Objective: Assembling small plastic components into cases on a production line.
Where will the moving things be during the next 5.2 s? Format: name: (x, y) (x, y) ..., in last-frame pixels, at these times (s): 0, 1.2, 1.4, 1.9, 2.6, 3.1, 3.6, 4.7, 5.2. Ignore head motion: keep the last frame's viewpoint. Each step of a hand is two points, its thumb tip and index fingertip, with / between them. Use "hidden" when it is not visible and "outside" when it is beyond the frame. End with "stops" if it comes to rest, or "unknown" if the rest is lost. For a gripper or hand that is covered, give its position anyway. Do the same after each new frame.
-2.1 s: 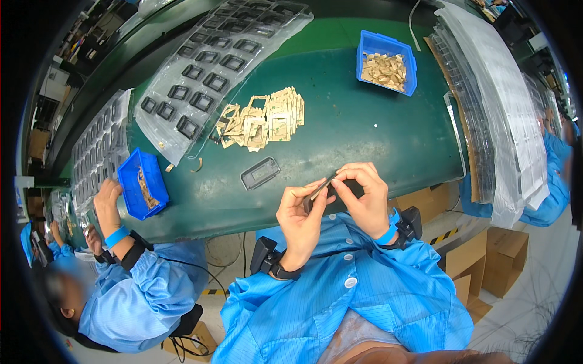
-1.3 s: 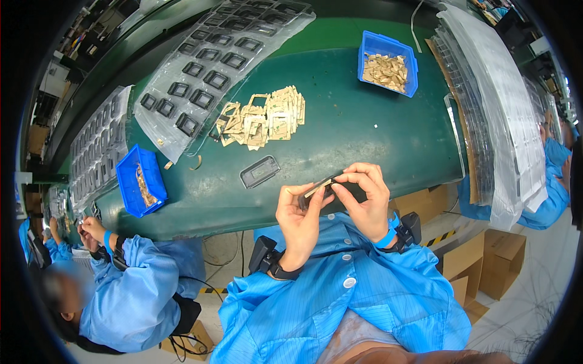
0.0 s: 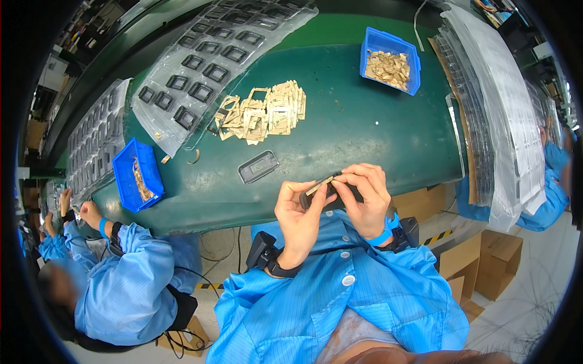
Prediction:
black plastic case frame: (321, 188) (321, 191) (323, 191) (322, 191) (327, 191) (328, 192) (330, 189) (329, 190) (328, 177)
thin tan adhesive strip: (319, 186) (320, 187) (321, 188) (321, 188) (323, 189) (324, 191) (324, 190) (331, 182) (337, 177)
left hand: (323, 188)/(314, 184) (326, 186)/(313, 185) (328, 187)/(315, 186) (326, 187)/(314, 186) (331, 190)/(318, 188) (334, 191)/(319, 191) (332, 188)/(318, 188) (338, 194)/(328, 170) (340, 193)/(326, 172)
right hand: (337, 183)/(341, 176) (336, 185)/(340, 177) (338, 185)/(343, 177) (338, 185)/(342, 177) (340, 182)/(346, 175) (339, 181)/(344, 175) (340, 184)/(345, 178) (353, 196)/(347, 188) (350, 190)/(348, 186)

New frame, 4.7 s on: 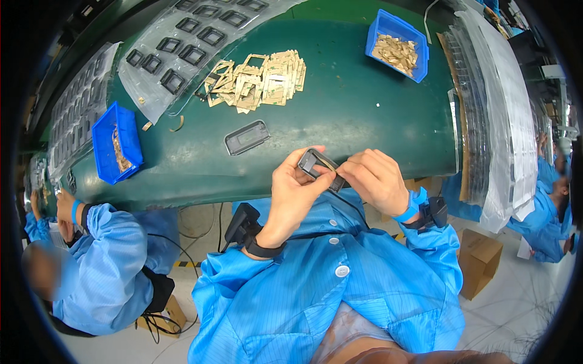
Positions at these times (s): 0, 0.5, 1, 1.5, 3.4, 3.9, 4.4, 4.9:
black plastic case frame: (322, 169) (322, 155) (325, 153) (327, 154) (321, 168) stops
left hand: (331, 174)/(322, 148) (333, 173)/(320, 150) (333, 173)/(324, 155) (333, 172)/(325, 156) (308, 171)/(300, 144) (314, 172)/(313, 161) (317, 170)/(316, 161) (319, 166)/(317, 157)
right hand: (347, 178)/(343, 168) (344, 171)/(342, 166) (342, 170)/(346, 166) (341, 171)/(343, 167) (334, 170)/(328, 154) (329, 171)/(331, 162) stops

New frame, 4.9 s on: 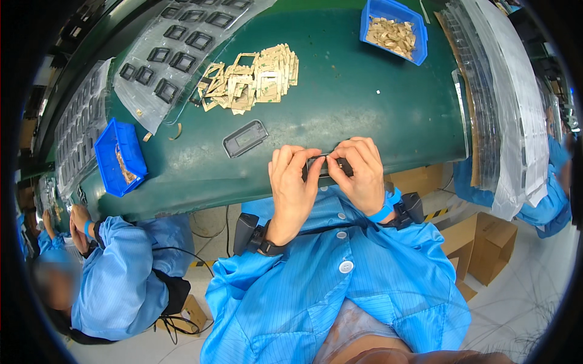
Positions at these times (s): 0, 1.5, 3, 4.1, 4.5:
right hand: (331, 160)/(336, 155) (335, 160)/(334, 149) (342, 157)/(347, 152) stops

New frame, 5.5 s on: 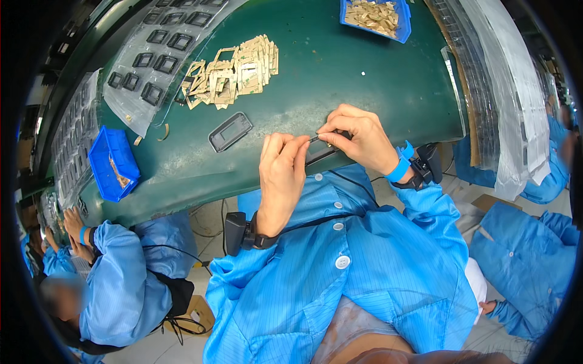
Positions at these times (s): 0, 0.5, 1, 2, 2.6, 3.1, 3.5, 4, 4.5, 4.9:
black plastic case frame: (321, 148) (317, 149) (312, 150) (321, 153) (312, 141) (316, 140) (193, 63) (122, 55) (132, 54) (137, 54)
left hand: (305, 144)/(306, 137) (294, 150)/(297, 134) (298, 144)/(296, 138) (294, 147)/(304, 143) (303, 162)/(298, 144) (309, 162)/(311, 148) (205, 78)/(182, 67) (130, 50)/(119, 58) (141, 51)/(131, 61) (120, 57)/(123, 53)
right hand: (324, 136)/(324, 132) (328, 137)/(325, 129) (327, 138)/(321, 130) (334, 133)/(326, 135) (334, 143)/(329, 130) (349, 150)/(333, 138) (321, 107)/(311, 82) (319, 111)/(315, 100) (318, 108)/(312, 102) (316, 108)/(310, 101)

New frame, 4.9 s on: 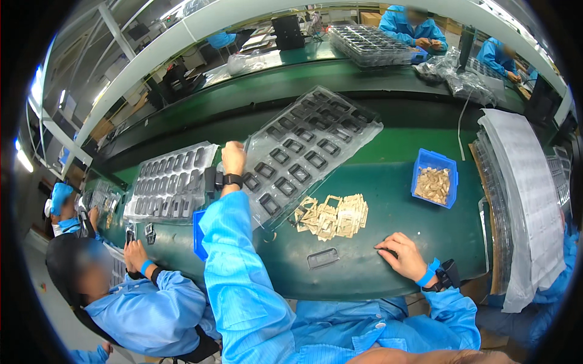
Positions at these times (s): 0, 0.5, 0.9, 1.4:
left hand: (238, 148)/(241, 146) (246, 157)/(250, 157) (268, 148)/(267, 138) (330, 258)/(329, 252)
right hand: (382, 253)/(379, 248) (385, 254)/(382, 250) (368, 234)/(369, 227) (356, 216)/(360, 214)

